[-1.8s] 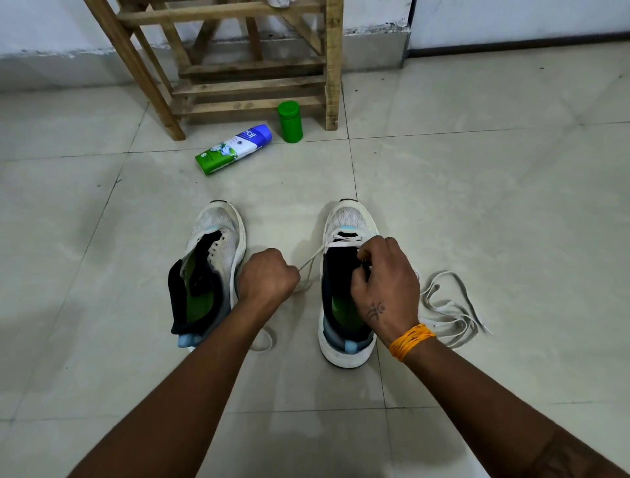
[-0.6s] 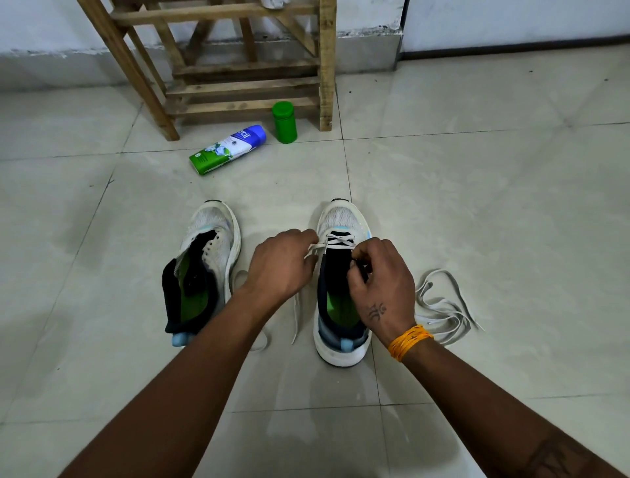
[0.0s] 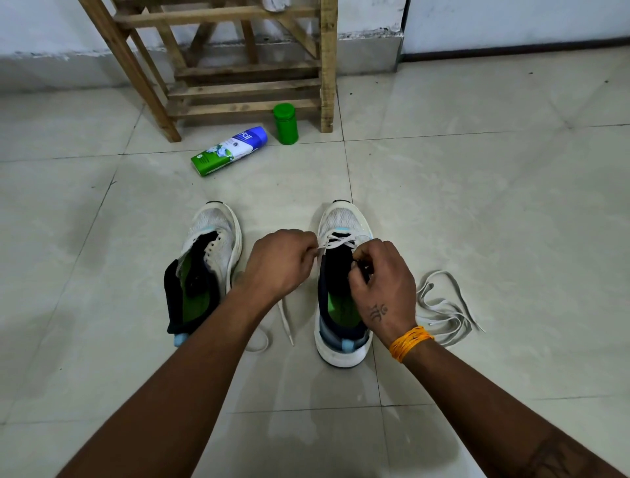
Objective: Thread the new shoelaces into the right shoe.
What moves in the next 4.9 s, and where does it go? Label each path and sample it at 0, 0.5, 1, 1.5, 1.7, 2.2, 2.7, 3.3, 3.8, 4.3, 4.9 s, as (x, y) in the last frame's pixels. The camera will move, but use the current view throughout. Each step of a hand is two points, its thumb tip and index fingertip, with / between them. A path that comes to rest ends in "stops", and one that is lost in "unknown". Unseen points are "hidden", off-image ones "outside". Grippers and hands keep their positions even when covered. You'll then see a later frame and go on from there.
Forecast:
white shoelace: (319, 248) (317, 249) (306, 262) (296, 252) (286, 249) (278, 253) (273, 260) (295, 252) (298, 252) (295, 259) (299, 255)
left hand: (306, 251)/(302, 253) (310, 252)/(311, 260) (310, 238)/(311, 265) (308, 232)/(307, 245) (302, 207)/(295, 225) (302, 184)/(309, 205) (294, 185)/(300, 207) (297, 202)/(306, 219) (277, 198)/(292, 196) (281, 214)/(312, 213) (314, 211)/(318, 207)
right hand: (357, 266)/(360, 262) (357, 266)/(360, 261) (359, 265)/(361, 261) (361, 265)/(362, 259) (354, 265)/(359, 263) (315, 205)/(323, 219) (299, 220)/(315, 238) (306, 225)/(312, 221) (318, 224)/(326, 240) (316, 221)/(308, 221) (307, 218)/(302, 234)

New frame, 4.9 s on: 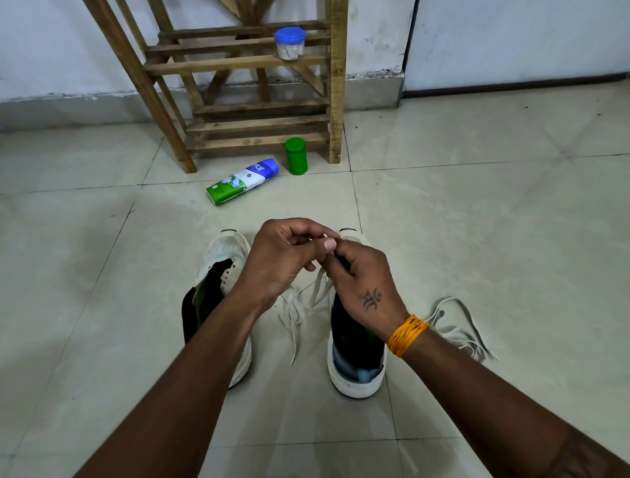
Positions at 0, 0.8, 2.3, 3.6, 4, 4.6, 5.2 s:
white sneaker with laces: (351, 319) (357, 317) (361, 313) (355, 305) stops
white shoelace: (315, 284) (368, 280) (361, 273) stops
left hand: (329, 242)/(333, 238) (355, 278)/(365, 280) (356, 284)/(350, 276) (324, 280)/(322, 278) stops
right hand: (323, 248)/(318, 263) (370, 283)/(374, 286) (380, 269)/(376, 273) (388, 279)/(387, 269) (403, 289)/(407, 282) (376, 277)/(379, 274) (380, 278)/(385, 276)

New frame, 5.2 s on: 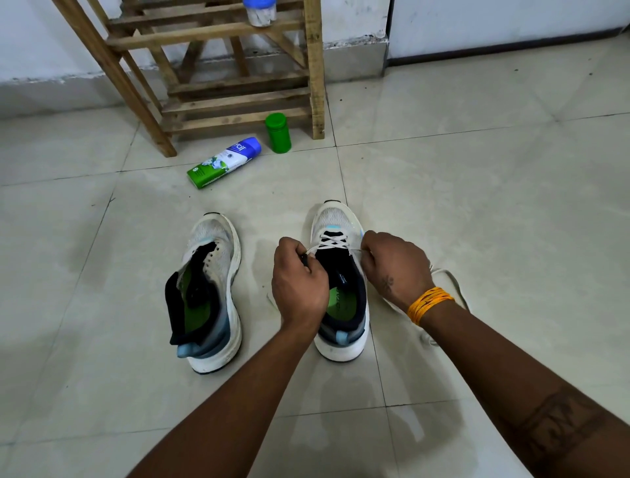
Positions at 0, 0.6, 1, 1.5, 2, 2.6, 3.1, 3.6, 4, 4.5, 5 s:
white shoelace: (345, 246) (358, 247) (350, 234) (346, 212) (339, 212) (319, 218) (334, 231) (331, 234) (329, 240) stops
left hand: (307, 257)/(303, 256) (350, 248)/(339, 232) (350, 231)/(342, 238) (337, 195)/(337, 204) (326, 199)/(329, 198) (328, 207)/(330, 206) (324, 229)/(330, 221) (324, 232)/(327, 227) (331, 251)/(325, 256) (307, 257)/(320, 261) (321, 254)/(327, 254)
right hand: (364, 252)/(370, 251) (374, 251)/(365, 242) (380, 232)/(372, 223) (359, 224)/(360, 235) (365, 230)/(363, 235) (331, 224)/(329, 221) (345, 229)/(345, 234) (332, 234)/(329, 225) (337, 234)/(340, 242) (330, 246)/(332, 256) (334, 247)/(347, 257)

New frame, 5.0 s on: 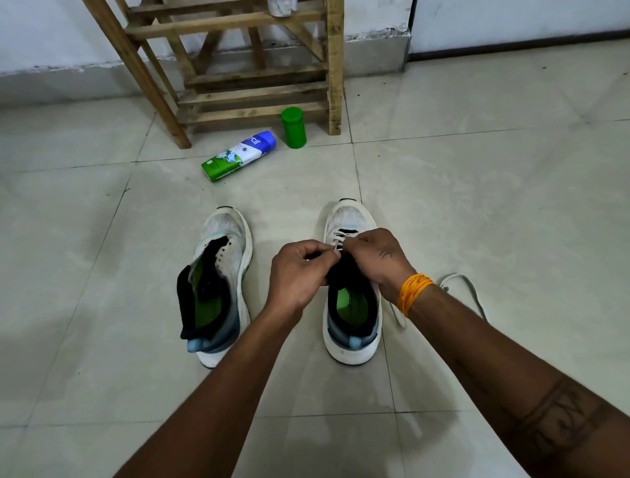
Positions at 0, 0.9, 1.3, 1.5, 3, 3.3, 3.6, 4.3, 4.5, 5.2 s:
white shoelace: (341, 241) (339, 246) (334, 250) (325, 254) (323, 249) (332, 245) (320, 251) (335, 244) (332, 244) (337, 235)
left hand: (334, 254)/(341, 254) (329, 253)/(330, 256) (315, 259)/(319, 264) (301, 273)/(305, 283) (298, 271)/(295, 270) (319, 258)/(312, 259) (295, 275)/(288, 271) (323, 253)/(318, 263) (321, 254)/(328, 261) (332, 233)/(342, 231)
right hand: (348, 246)/(362, 257) (342, 251)/(339, 253) (370, 266)/(370, 258) stops

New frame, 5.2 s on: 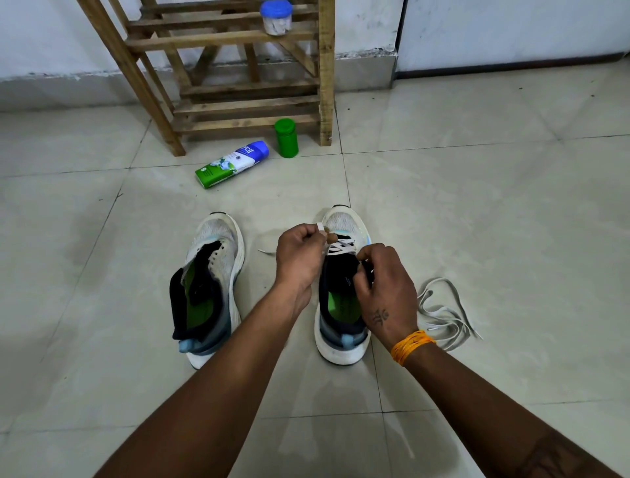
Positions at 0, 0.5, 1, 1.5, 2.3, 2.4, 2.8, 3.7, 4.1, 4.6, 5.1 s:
white shoelace: (327, 239) (321, 227) (300, 220) (304, 214) (301, 228) (297, 232) (303, 266) (353, 240) (351, 246) (349, 250) (347, 249)
left hand: (322, 237)/(331, 236) (317, 201)/(328, 195) (300, 172)/(312, 168) (304, 167)/(315, 169) (299, 173)/(315, 174) (296, 171)/(312, 172) (311, 197)/(313, 201) (351, 237)/(351, 242) (344, 249)/(348, 247) (345, 259)/(351, 261) (345, 264)/(348, 260)
right hand: (362, 269)/(362, 260) (328, 234)/(332, 229) (299, 233)/(305, 237) (297, 221)/(303, 232) (299, 223)/(305, 245) (295, 237)/(302, 260) (322, 236)/(321, 245) (360, 237)/(359, 238) (351, 261)/(361, 257) (357, 263)/(359, 259) (354, 272)/(355, 265)

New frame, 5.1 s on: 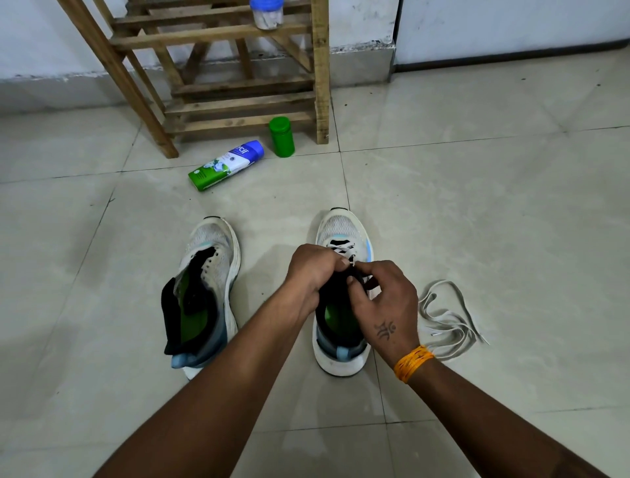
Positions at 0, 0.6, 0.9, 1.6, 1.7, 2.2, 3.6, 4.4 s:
left hand: (343, 269)/(347, 265) (352, 258)/(353, 257) (322, 265)/(317, 260) (317, 261)/(308, 269) (315, 260)/(306, 270) (315, 261)/(305, 270) stops
right hand: (354, 279)/(354, 271) (364, 258)/(360, 263) (383, 252)/(377, 260) (361, 260)/(363, 260) (373, 258)/(375, 261) (381, 265)/(382, 265) (378, 259)/(378, 259) (358, 256)/(359, 264)

